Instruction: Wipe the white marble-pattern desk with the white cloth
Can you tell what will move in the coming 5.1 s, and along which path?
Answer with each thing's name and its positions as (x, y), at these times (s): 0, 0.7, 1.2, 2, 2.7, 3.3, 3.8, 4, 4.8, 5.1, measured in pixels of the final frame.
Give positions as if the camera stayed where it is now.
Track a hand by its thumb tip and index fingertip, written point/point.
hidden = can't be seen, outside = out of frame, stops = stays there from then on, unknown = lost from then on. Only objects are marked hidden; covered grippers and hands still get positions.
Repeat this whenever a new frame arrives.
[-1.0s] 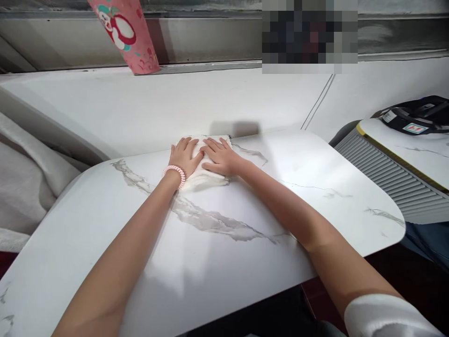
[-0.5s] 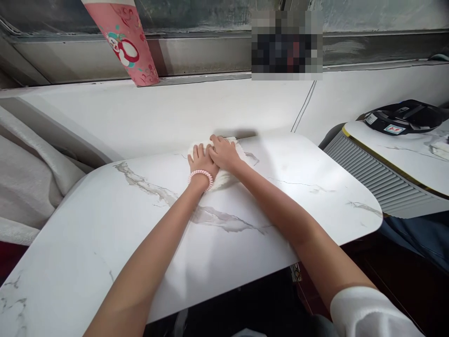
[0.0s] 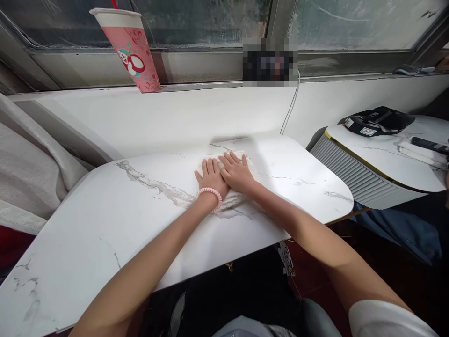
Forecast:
white folded cloth: (226, 180) (269, 209) (244, 170) (247, 150) (274, 179) (314, 198) (313, 180) (302, 170) (274, 147) (273, 146)
left hand: (223, 174)/(214, 160) (271, 203)/(261, 179) (245, 163)/(236, 149) (248, 143)/(240, 135) (278, 171)/(272, 155) (321, 191)/(305, 173) (321, 172)/(310, 159) (310, 163)/(300, 151) (279, 139)/(272, 133) (278, 140)/(271, 133)
right hand: (223, 168)/(219, 157) (267, 195)/(259, 177) (241, 158)/(235, 150) (246, 138)/(244, 134) (276, 166)/(270, 157) (314, 180)/(306, 172) (316, 164)/(310, 159) (306, 155)/(300, 151) (276, 134)/(272, 131) (275, 134)/(271, 131)

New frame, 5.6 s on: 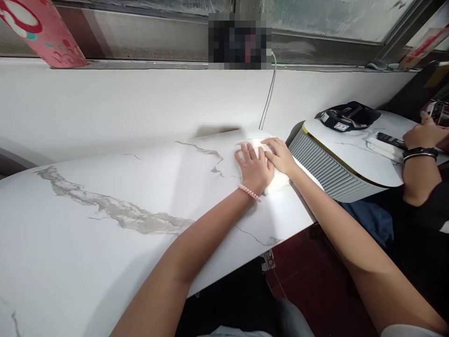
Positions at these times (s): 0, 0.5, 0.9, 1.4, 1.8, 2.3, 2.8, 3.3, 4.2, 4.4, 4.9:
white folded cloth: (262, 168) (268, 211) (236, 201) (220, 159) (217, 150) (209, 155) (207, 197) (217, 248) (165, 198) (162, 179) (158, 162)
left hand: (268, 160)/(260, 148) (269, 207)/(263, 184) (242, 196)/(235, 174) (222, 151)/(219, 140) (218, 140)/(216, 133) (207, 149)/(206, 138) (212, 190)/(206, 170) (221, 241)/(216, 206) (167, 191)/(167, 169) (164, 174)/(165, 157) (157, 155)/(159, 143)
right hand: (265, 152)/(259, 145) (267, 194)/(260, 179) (240, 183)/(231, 171) (223, 143)/(218, 138) (218, 134)/(214, 130) (209, 142)/(206, 136) (210, 178)/(203, 171) (217, 225)/(206, 208) (165, 178)/(163, 172) (162, 162)/(162, 157) (155, 145)/(156, 142)

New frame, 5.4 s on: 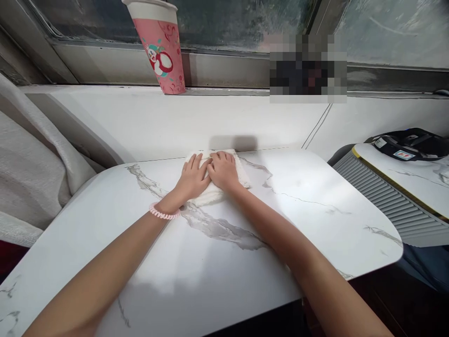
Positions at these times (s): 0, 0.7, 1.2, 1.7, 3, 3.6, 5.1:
white folded cloth: (213, 177) (207, 275) (178, 253) (177, 199) (156, 192) (106, 311) (125, 180)
left hand: (212, 172)/(211, 159) (205, 266)/(208, 231) (176, 235)/(174, 209) (175, 187)/(179, 172) (150, 181)/(154, 167) (104, 287)/(111, 245) (119, 169)/(125, 158)
right hand: (212, 163)/(210, 158) (212, 247)/(208, 233) (182, 228)/(177, 213) (180, 184)/(178, 174) (155, 179)/(156, 167) (76, 332)/(116, 248) (111, 177)/(125, 158)

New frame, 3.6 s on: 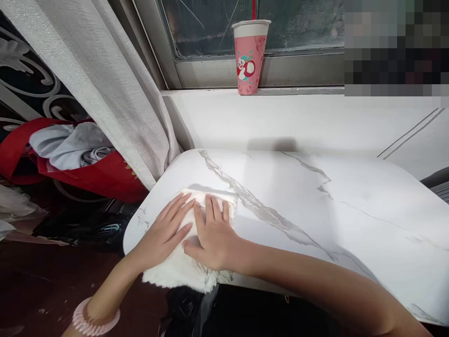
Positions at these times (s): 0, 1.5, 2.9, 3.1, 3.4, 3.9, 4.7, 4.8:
white folded cloth: (191, 240) (196, 160) (177, 216) (184, 190) (204, 164) (208, 168) (222, 252) (223, 250)
left hand: (189, 225)/(194, 200) (195, 151)/(198, 144) (174, 200)/(177, 185) (183, 177)/(186, 166) (202, 155)/(205, 146) (208, 157)/(210, 149) (218, 234)/(219, 208) (220, 230)/(221, 205)
right hand: (180, 242)/(196, 203) (190, 156)/(199, 144) (169, 213)/(176, 189) (179, 188)/(184, 170) (198, 161)/(204, 150) (208, 165)/(210, 154) (227, 253)/(218, 220) (228, 249)/(220, 217)

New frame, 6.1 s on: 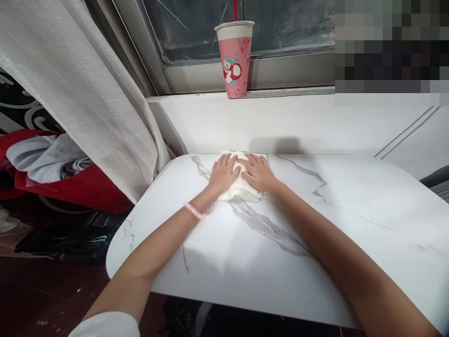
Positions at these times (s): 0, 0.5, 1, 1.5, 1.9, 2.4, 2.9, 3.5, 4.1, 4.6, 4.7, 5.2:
white folded cloth: (240, 177) (252, 230) (251, 247) (262, 258) (263, 244) (265, 178) (269, 168) (285, 210) (323, 284) (317, 219) (313, 206) (300, 175)
left hand: (239, 167)/(237, 157) (250, 218)/(244, 196) (248, 227)/(250, 204) (261, 243)/(264, 211) (269, 234)/(268, 201) (270, 170)/(268, 156) (273, 162)/(269, 149) (289, 206)/(283, 183) (335, 278)/(312, 227) (328, 211)/(316, 185) (324, 198)/(312, 175) (307, 166)/(299, 153)
right hand: (244, 171)/(238, 161) (257, 223)/(245, 202) (238, 272)/(244, 216) (264, 251)/(256, 225) (264, 226)/(259, 199) (270, 166)/(267, 153) (273, 157)/(268, 147) (286, 198)/(283, 179) (319, 265)/(306, 224) (317, 202)/(309, 181) (314, 191)/(307, 173) (302, 162)/(297, 151)

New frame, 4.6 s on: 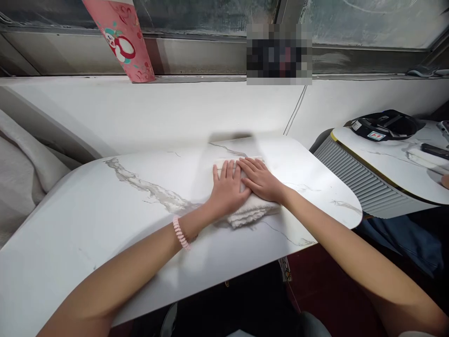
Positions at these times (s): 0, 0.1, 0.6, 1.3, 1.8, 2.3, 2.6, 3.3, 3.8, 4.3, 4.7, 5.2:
white folded cloth: (244, 193) (241, 183) (231, 159) (230, 157) (243, 182) (279, 220) (280, 215) (251, 165) (250, 155) (257, 161) (269, 177) (293, 208)
left hand: (249, 184)/(240, 164) (246, 174)/(237, 157) (233, 150)/(227, 139) (232, 148)/(225, 137) (246, 175)/(235, 158) (288, 211)/(269, 184) (285, 204)/(269, 180) (256, 156)/(247, 144) (256, 144)/(247, 136) (263, 151)/(253, 142) (274, 166)/(263, 154) (298, 193)/(280, 174)
right hand: (241, 179)/(235, 163) (238, 170)/(233, 156) (230, 147)/(225, 137) (229, 144)/(225, 137) (240, 170)/(234, 159) (276, 202)/(268, 186) (273, 195)/(266, 180) (249, 151)/(243, 145) (250, 141)/(245, 137) (258, 147)/(252, 143) (269, 161)/(263, 155) (290, 184)/(282, 174)

